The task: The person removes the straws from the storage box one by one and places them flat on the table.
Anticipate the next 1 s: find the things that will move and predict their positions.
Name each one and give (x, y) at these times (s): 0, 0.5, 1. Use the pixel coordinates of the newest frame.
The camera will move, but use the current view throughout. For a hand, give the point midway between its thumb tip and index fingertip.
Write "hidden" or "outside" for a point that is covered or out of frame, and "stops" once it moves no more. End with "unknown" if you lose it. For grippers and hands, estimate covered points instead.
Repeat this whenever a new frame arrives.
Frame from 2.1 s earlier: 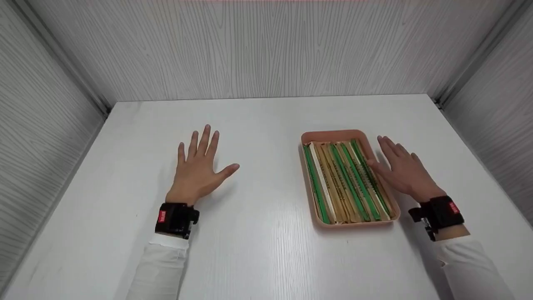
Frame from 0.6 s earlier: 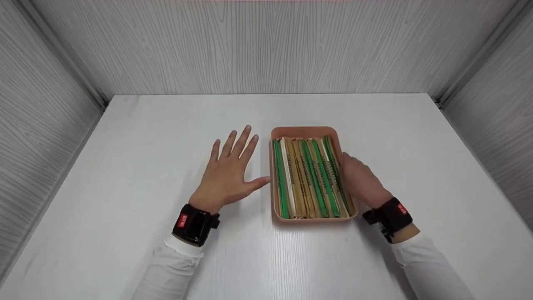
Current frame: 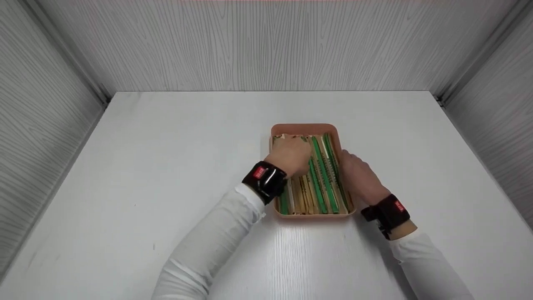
left hand: (297, 160) (302, 171) (299, 176)

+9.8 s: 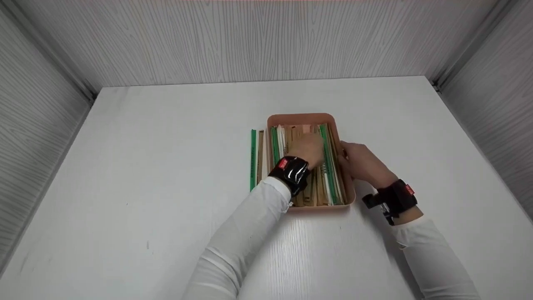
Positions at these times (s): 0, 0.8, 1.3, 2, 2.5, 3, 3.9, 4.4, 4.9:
brown paper-wrapped straw: hidden (312, 136) (252, 138) (243, 169) (245, 169) stops
green paper-wrapped straw: (311, 165) (311, 165) (311, 165) (311, 165) (311, 165) (311, 165) (311, 165) (305, 164) (307, 150)
left hand: (312, 150) (308, 124) (252, 124) (240, 153) (243, 156) (244, 154) (310, 140) (308, 150) (304, 147)

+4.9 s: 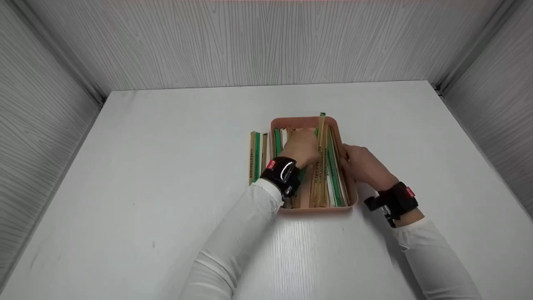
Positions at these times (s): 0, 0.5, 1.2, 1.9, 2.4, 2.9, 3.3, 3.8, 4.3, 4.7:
green paper-wrapped straw: (310, 152) (290, 136) (243, 161) (243, 169) (246, 170) (249, 164) stops
brown paper-wrapped straw: hidden hidden hidden hidden hidden hidden hidden hidden (305, 153) (313, 133)
left hand: (307, 149) (287, 130) (240, 151) (241, 159) (243, 161) (248, 147) (296, 141) (308, 154) (305, 150) (313, 123)

